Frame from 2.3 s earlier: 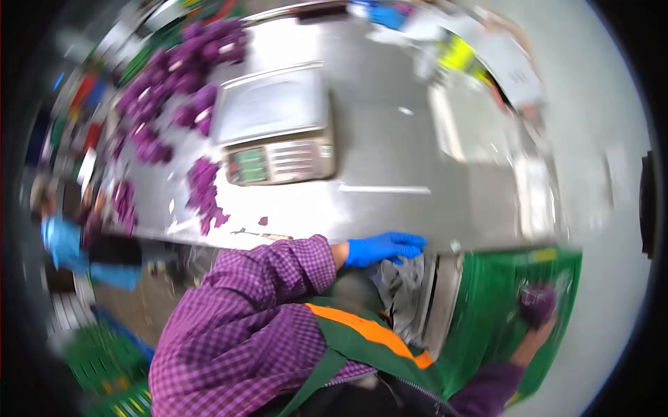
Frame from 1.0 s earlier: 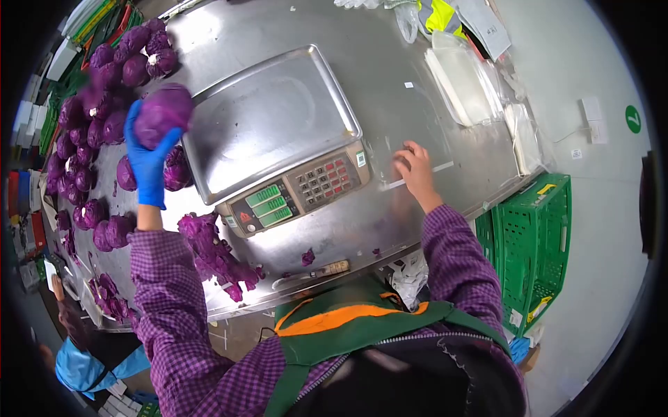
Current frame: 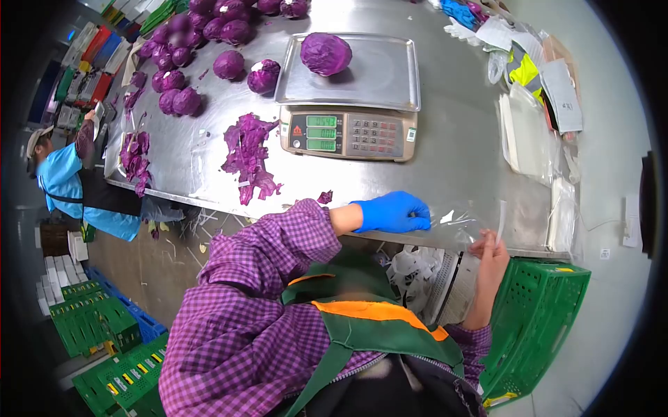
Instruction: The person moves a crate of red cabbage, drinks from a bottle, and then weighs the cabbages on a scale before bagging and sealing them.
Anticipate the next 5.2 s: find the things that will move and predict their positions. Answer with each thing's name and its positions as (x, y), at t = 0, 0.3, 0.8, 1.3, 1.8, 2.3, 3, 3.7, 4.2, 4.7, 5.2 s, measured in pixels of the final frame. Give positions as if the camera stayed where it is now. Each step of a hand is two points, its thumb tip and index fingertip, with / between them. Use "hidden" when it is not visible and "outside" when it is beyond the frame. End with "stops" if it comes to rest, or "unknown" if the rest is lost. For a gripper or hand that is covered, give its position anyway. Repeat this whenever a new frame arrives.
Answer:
red cabbage: (326, 53) (326, 53) (326, 53) (331, 83) (406, 179) (399, 212) (399, 212) (399, 212) (399, 212) (399, 212) (395, 207)
clear plastic bag: (464, 222) (431, 239) (337, 149) (310, 118) (398, 203) (398, 218) (386, 224) (391, 236) (384, 232) (382, 229) (386, 201)
left hand: (427, 229)/(426, 224) (402, 177)/(414, 175) (297, 53)/(301, 47) (294, 51)/(308, 50) (392, 170)/(403, 175) (391, 277)/(406, 285) (369, 249)/(375, 253) (348, 291)/(352, 294) (348, 283)/(352, 289) (361, 261)/(379, 254) (374, 175)/(373, 179)
right hand: (489, 236)/(481, 232) (427, 188)/(423, 182) (366, 62)/(363, 65) (348, 43)/(344, 47) (409, 242)/(411, 234) (402, 255)/(430, 234) (382, 246)/(413, 226) (355, 309)/(358, 302) (379, 333)/(383, 329) (419, 277)/(424, 265) (438, 210)/(430, 214)

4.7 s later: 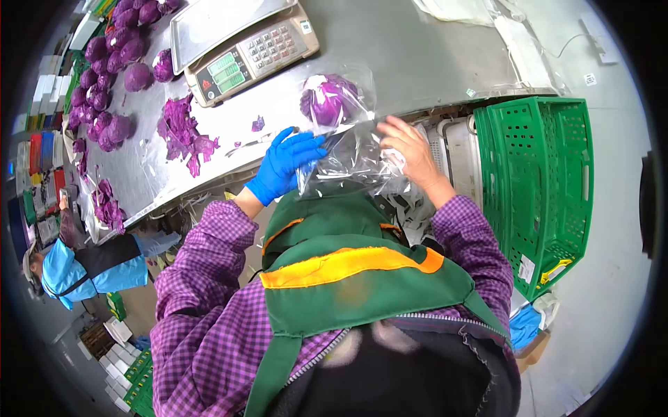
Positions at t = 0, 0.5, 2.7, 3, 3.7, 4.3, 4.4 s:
clear plastic bag: (342, 136) (325, 94) hidden hidden hidden hidden hidden
red cabbage: (134, 50) (134, 50) (134, 50) (134, 50) (131, 51) outside outside
left hand: (309, 162)/(321, 144) (278, 73)/(282, 80) unknown
right hand: (388, 154)/(381, 135) (370, 75)/(363, 84) unknown

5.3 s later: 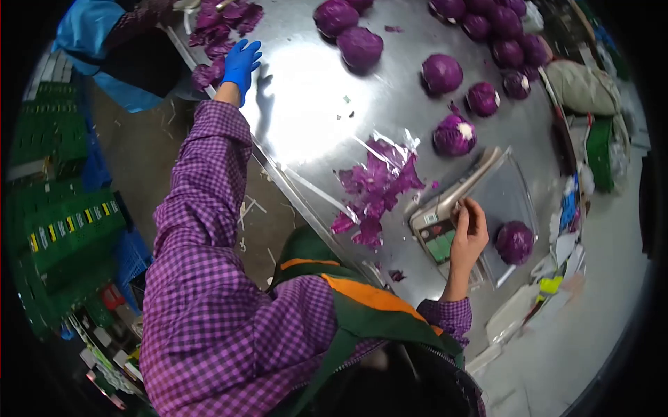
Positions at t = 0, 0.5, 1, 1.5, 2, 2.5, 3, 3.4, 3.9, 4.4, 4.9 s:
red cabbage: (515, 243) (515, 243) (515, 243) (515, 243) (515, 243) (515, 243) (502, 237) (483, 330) (445, 356) (424, 318) (424, 318)
clear plastic bag: (350, 177) (362, 189) (377, 220) (427, 287) (441, 370) (474, 312) (502, 241) (489, 336) (434, 369) (414, 331) (409, 339)
left hand: (258, 45)/(251, 40) (328, 158)/(331, 150) (352, 203)/(351, 196) (407, 309)/(412, 299) (422, 377)/(423, 374) (497, 283)/(502, 279) (520, 223)/(512, 228) (518, 325)/(507, 326) (418, 373)/(438, 366) (387, 333)/(388, 333) (377, 342)/(375, 337)
right hand: (462, 210)/(465, 200) (404, 224)/(402, 215) (369, 270)/(416, 239) (425, 306)/(428, 293) (459, 358)/(460, 354) (492, 305)/(491, 302) (531, 265)/(522, 262) (484, 347)/(485, 348) (446, 350)/(446, 343) (426, 347)/(440, 342) (381, 363)/(390, 358)

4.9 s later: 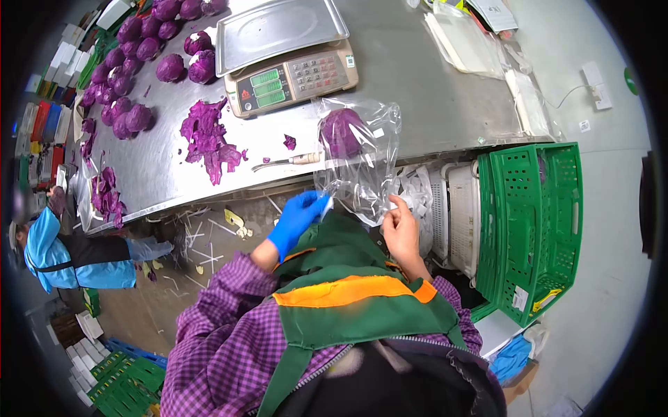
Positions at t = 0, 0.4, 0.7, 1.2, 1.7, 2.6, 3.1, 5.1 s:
red cabbage: (342, 132) (342, 132) (342, 132) (342, 132) (342, 132) (346, 121) (336, 106) hidden
clear plastic bag: (357, 158) (355, 167) (360, 167) (357, 164) (356, 133) (362, 118) (341, 86) hidden
left hand: (322, 199)/(327, 200) (319, 207)/(326, 207) (319, 210)/(327, 209) (306, 213)/(310, 190) (317, 143)/(324, 136) (335, 130)/(350, 86) (324, 79)/(338, 90) (271, 125)/(275, 121)
right hand: (391, 215)/(393, 200) (389, 207)/(390, 192) (330, 227)/(331, 219) (428, 288)/(428, 280) (392, 155)/(391, 137) (381, 96)/(380, 102) (440, 139)/(441, 140) (581, 113)/(579, 114)

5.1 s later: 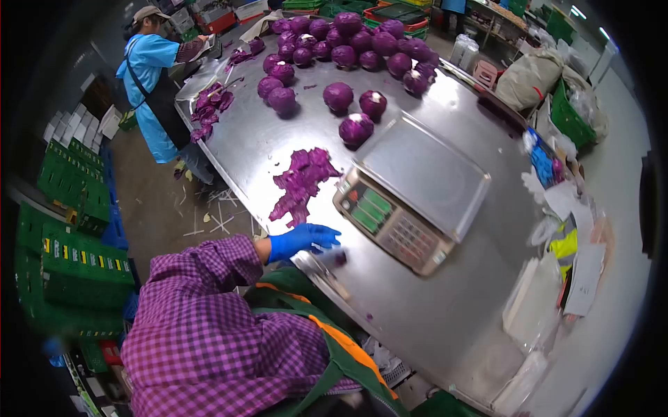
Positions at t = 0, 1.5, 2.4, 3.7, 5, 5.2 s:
red cabbage with white stem: hidden (403, 107) (409, 157) (409, 157) (427, 161) (431, 165)
red cabbage: (282, 100) (282, 100) (277, 95) (304, 124) (384, 129) (374, 128)
left hand: (331, 240)/(339, 235) (261, 52)/(261, 48) (272, 97)/(281, 73) (293, 96)/(310, 114) (371, 130)/(377, 102) (335, 119)/(343, 106)
right hand: outside/(529, 416) (384, 77)/(393, 86) (402, 164)/(424, 169) (425, 206)/(434, 206) (409, 138)/(443, 153) (415, 136)/(445, 153)

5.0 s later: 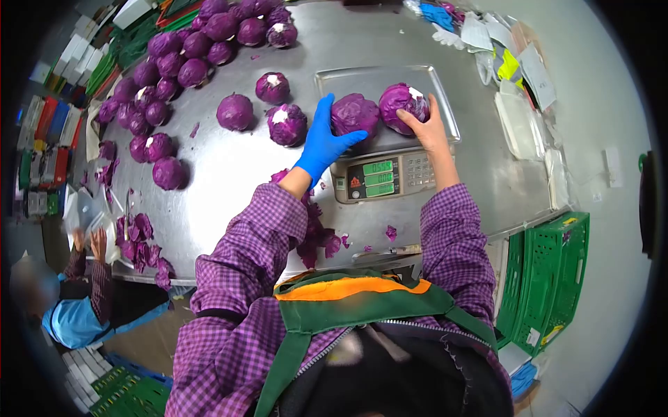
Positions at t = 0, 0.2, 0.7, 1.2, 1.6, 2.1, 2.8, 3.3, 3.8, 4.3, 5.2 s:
red cabbage with white stem: (404, 108) (410, 109) (438, 103) (436, 119) (419, 119) stops
stack of clear plastic bags: hidden hidden hidden (166, 250) (184, 236) (169, 202) (485, 159) (529, 172) (499, 138) stops
clear plastic bag: hidden hidden hidden hidden hidden hidden hidden hidden hidden (523, 136) (526, 220)
left hand: (363, 136)/(330, 98) (321, 159)/(304, 134) (198, 237)/(195, 229) (232, 259)/(228, 249) (162, 235)/(141, 239) (163, 232)/(166, 226) (477, 182)/(470, 160) (550, 167)/(543, 163) (494, 138)/(484, 115) (509, 149)/(514, 141) (521, 223)/(513, 230)
right hand: (400, 113)/(427, 98) (408, 108)/(428, 96) (441, 109)/(451, 99) (419, 130)/(452, 110) (388, 146)/(395, 127) (411, 160)/(416, 146) (559, 184)/(544, 147) (560, 162)/(557, 153) (500, 163)/(502, 159) (535, 155)/(532, 154) (530, 193)/(524, 189)

